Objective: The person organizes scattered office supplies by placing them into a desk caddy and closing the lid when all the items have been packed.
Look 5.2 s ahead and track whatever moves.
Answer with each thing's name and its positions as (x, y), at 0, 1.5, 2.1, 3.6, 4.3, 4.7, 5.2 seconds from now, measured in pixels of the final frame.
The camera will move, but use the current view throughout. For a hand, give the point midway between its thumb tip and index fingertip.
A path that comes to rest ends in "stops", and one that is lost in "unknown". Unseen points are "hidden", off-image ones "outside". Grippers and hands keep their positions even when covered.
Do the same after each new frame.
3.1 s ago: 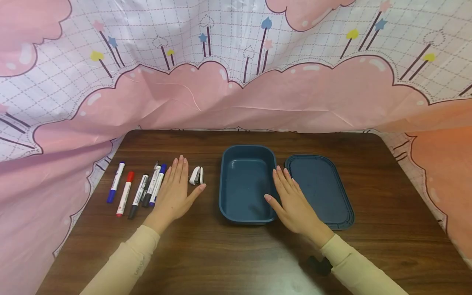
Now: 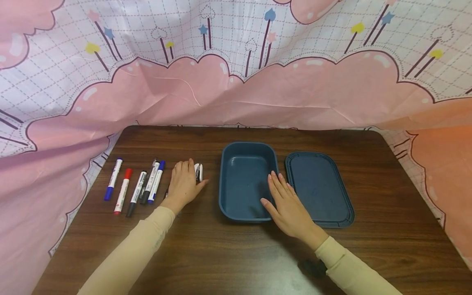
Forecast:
small white stapler: (198, 172) (206, 152) (223, 147) (257, 157) (254, 162) (253, 164) (252, 165)
left hand: (203, 169) (207, 150) (224, 146) (259, 157) (256, 164) (254, 167) (258, 157)

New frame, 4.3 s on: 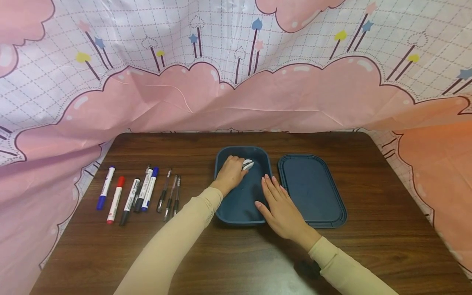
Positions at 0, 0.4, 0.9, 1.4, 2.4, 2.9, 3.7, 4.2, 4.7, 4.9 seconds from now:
left hand: (249, 168) (247, 171) (251, 161) (252, 152) (244, 137) (198, 132) (185, 165) (184, 180) (186, 186) (186, 188)

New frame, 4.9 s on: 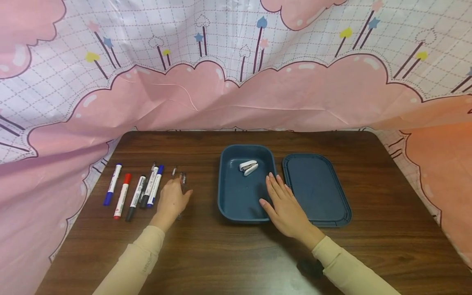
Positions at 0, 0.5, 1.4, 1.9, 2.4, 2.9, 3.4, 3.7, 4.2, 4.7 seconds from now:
black gel pen: (182, 194) (184, 190) (195, 166) (214, 158) (236, 166) (240, 174) (238, 179) (237, 181) (236, 184) (235, 188)
left hand: (191, 186) (187, 190) (199, 165) (219, 158) (241, 163) (244, 165) (242, 170) (241, 171) (241, 181) (242, 180)

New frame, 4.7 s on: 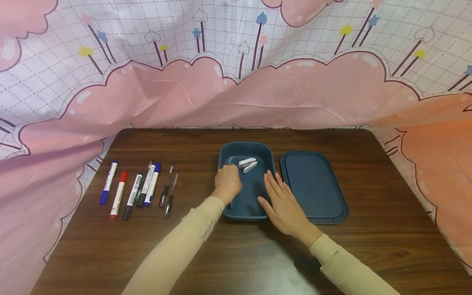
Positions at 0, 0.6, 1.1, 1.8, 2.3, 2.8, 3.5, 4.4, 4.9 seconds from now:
left hand: (240, 178) (240, 177) (243, 174) (246, 168) (247, 157) (233, 150) (183, 169) (174, 191) (175, 192)

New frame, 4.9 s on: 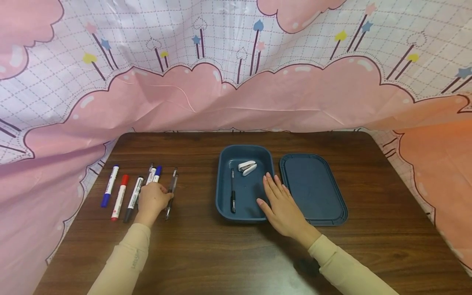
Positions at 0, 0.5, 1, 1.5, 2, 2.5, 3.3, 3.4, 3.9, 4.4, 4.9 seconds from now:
black gel pen: (170, 189) (171, 189) (171, 184) (178, 167) (199, 157) (223, 157) (245, 177) (246, 179) (248, 186) (249, 190) (249, 191)
left hand: (175, 195) (175, 194) (174, 189) (182, 174) (203, 165) (225, 165) (248, 183) (248, 185) (249, 193) (250, 195) (251, 190)

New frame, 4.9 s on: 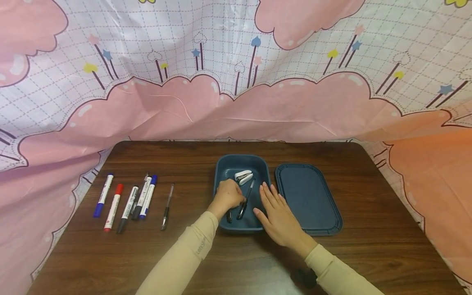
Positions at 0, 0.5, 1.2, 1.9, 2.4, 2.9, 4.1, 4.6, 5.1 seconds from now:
black gel pen: (167, 207) (167, 207) (167, 207) (167, 207) (168, 207) (168, 206) (205, 178) (226, 183) (232, 187)
left hand: (247, 198) (238, 181) (202, 177) (175, 201) (174, 206) (174, 208) (209, 180) (230, 184) (235, 189)

